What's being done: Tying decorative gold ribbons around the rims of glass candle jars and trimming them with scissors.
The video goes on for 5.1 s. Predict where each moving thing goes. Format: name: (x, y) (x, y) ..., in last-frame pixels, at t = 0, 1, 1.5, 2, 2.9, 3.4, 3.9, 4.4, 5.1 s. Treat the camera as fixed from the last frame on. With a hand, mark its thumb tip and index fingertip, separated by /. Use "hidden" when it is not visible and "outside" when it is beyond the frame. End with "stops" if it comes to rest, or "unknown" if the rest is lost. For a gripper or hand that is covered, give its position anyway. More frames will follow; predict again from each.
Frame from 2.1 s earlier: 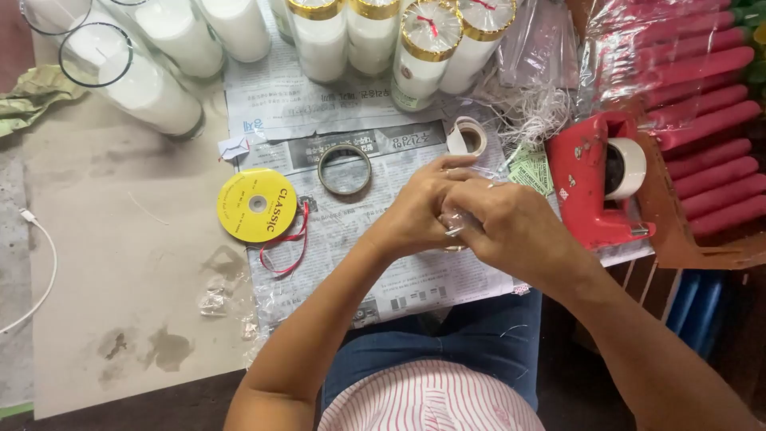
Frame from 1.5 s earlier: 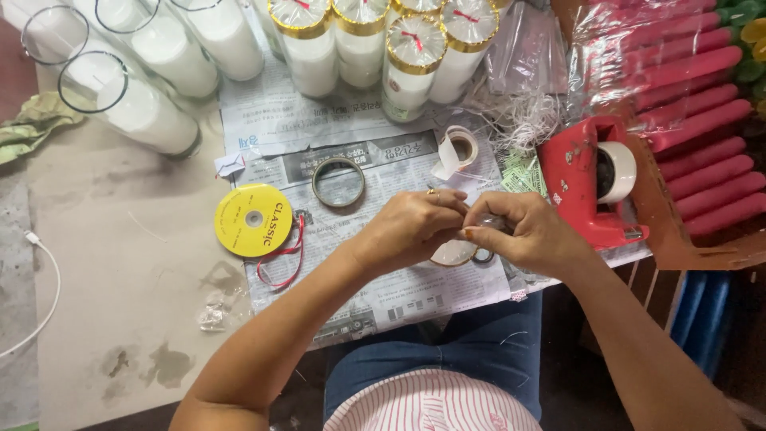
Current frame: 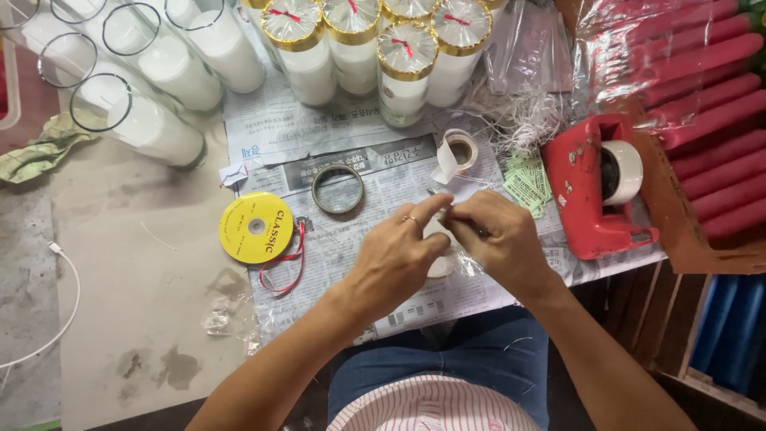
wrapped white candle jar with gold rim: (440, 254) (533, 265) (645, 405) (447, 268) (450, 261) (466, 266) (656, 385) (430, 282) (435, 235)
left hand: (444, 236)/(434, 247) (579, 264)/(557, 278) outside (461, 261)/(458, 274) (448, 248)/(467, 248) (469, 248)/(481, 258) (685, 346)/outside (430, 267)/(447, 289) (431, 222)/(437, 222)
right hand: (445, 217)/(442, 220) (497, 301)/(492, 320) (627, 323)/(597, 309) (448, 222)/(429, 226) (499, 224)/(496, 238) (502, 296)/(491, 303) (496, 379)/(492, 353) (481, 241)/(468, 248) (459, 183)/(460, 206)

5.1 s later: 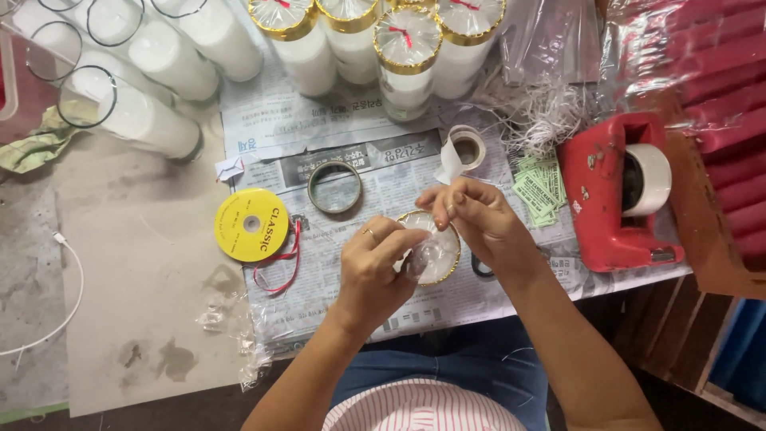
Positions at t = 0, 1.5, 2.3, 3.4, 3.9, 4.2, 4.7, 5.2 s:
wrapped white candle jar with gold rim: (429, 249) (445, 261) (433, 255) stops
left hand: (421, 240)/(427, 240) (455, 242)/(437, 239) (398, 242)/(412, 232) (406, 240)/(407, 238) (404, 240)/(408, 234) (404, 249)/(399, 256) (389, 264)/(383, 272) (398, 252)/(402, 257)
right hand: (455, 196)/(456, 219) (430, 315)/(428, 324) (392, 233)/(386, 235) (420, 213)/(416, 209) (417, 231)/(424, 229) (438, 203)/(444, 202) (482, 201)/(483, 209) (441, 194)/(447, 209)

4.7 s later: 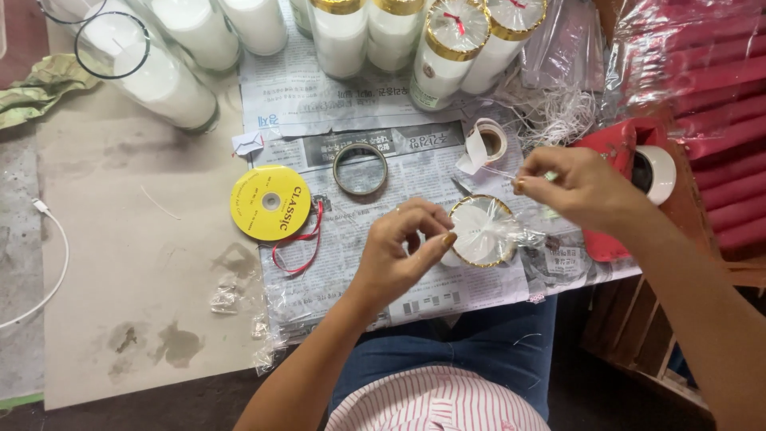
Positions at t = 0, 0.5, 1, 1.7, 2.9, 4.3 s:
black-handled scissors: (464, 192) (464, 192) (464, 192) (514, 257) (572, 304) hidden
left hand: (452, 238)/(444, 245) (463, 226)/(462, 232) (489, 261)/(488, 267) (491, 192)/(485, 196) (404, 317)/(420, 275) (470, 287)/(475, 287)
right hand: (523, 187)/(521, 195) (496, 176)/(498, 190) (494, 157)/(487, 164) (510, 259)/(518, 247) (588, 351)/(542, 293) (493, 283)/(493, 286)

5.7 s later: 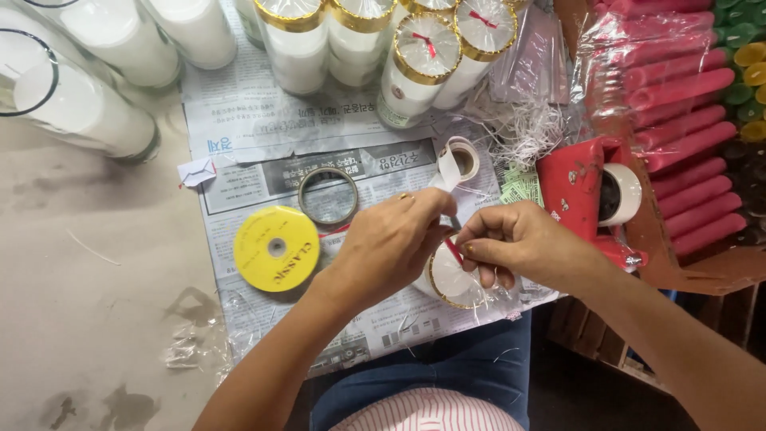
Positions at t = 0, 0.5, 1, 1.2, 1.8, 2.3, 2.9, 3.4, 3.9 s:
black-handled scissors: (456, 225) (456, 225) (456, 225) (456, 225) (456, 225) (456, 225) (456, 225) (477, 288) (564, 341)
yellow spool of red ribbon: (276, 248) (328, 256) stops
left hand: (447, 229)/(448, 215) (451, 245)/(449, 245) (457, 266)/(454, 260) (454, 267)/(454, 248) (458, 256)/(464, 256) (456, 265)/(458, 276) (456, 285)/(451, 300) (482, 313)/(488, 226) (448, 256)/(455, 250)
right hand: (466, 252)/(459, 249) (465, 250)/(458, 251) (474, 259)/(462, 251) (469, 250)/(459, 254) (474, 250)/(469, 244) (458, 221)/(456, 218) (459, 214)/(458, 209) (474, 279)/(482, 276) (555, 349)/(531, 315)

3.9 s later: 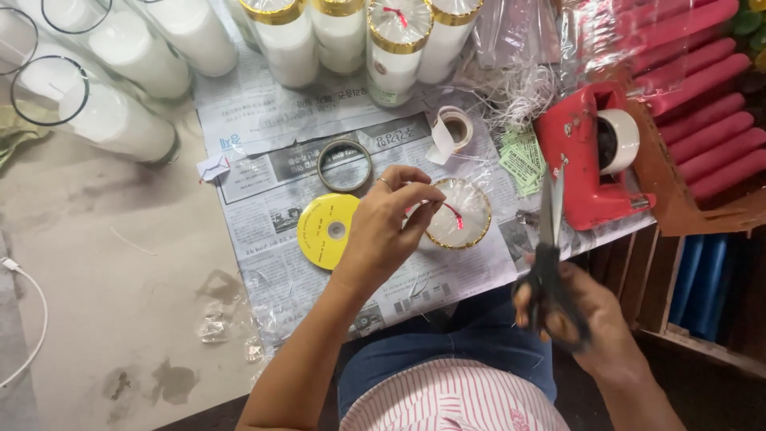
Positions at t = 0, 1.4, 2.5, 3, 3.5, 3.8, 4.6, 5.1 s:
wrapped white candle jar with gold rim: (454, 214) (453, 218) (465, 223) (465, 223) (454, 216) (428, 191) (336, 50) (339, 61)
black-handled scissors: (548, 266) (588, 260) (526, 233) (552, 208) (484, 246) (478, 232) (468, 215) (466, 214)
left hand: (436, 205)/(442, 198) (473, 245)/(461, 174) (481, 196)/(481, 199) (493, 283)/(485, 292) (481, 259)/(429, 172) (460, 227)/(400, 153) (379, 59)/(298, 17) (344, 177)/(317, 143)
right hand: (553, 287)/(528, 258) (591, 319)/(576, 251) (533, 267)/(509, 204) (571, 246)/(546, 200) (491, 251)/(489, 226) (490, 255)/(489, 220) (483, 254)/(487, 220) (483, 255)/(486, 221)

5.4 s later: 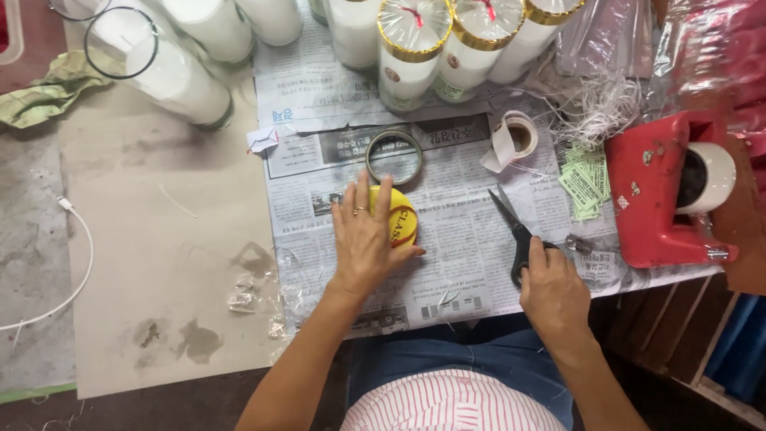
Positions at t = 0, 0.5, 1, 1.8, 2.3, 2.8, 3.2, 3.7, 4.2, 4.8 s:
black-handled scissors: (519, 235) (558, 241) stops
yellow spool of red ribbon: (385, 219) (346, 216) (340, 232) (349, 234) (339, 233) stops
gold tape ring: (394, 158) (394, 158) (366, 169) (276, 153) stops
open glass jar with white candle: (270, 19) (270, 19) (270, 19) (270, 19) (270, 19) outside outside outside (448, 173) (484, 206)
left hand: (419, 254)/(388, 176) (382, 236)/(338, 166) (365, 170)/(349, 168) (371, 227)/(350, 194) (365, 137)/(326, 97) (290, 11)/outside outside (316, 2)/outside (451, 228)/(422, 144) (467, 256)/(425, 199)
right hand: (526, 273)/(536, 240) (526, 273)/(536, 239) (535, 272)/(537, 240) (569, 268)/(570, 248) (473, 271)/(482, 243) (474, 267)/(484, 242) (474, 264)/(484, 240) (476, 270)/(487, 245) (474, 267)/(484, 242) (597, 209)/(599, 195)

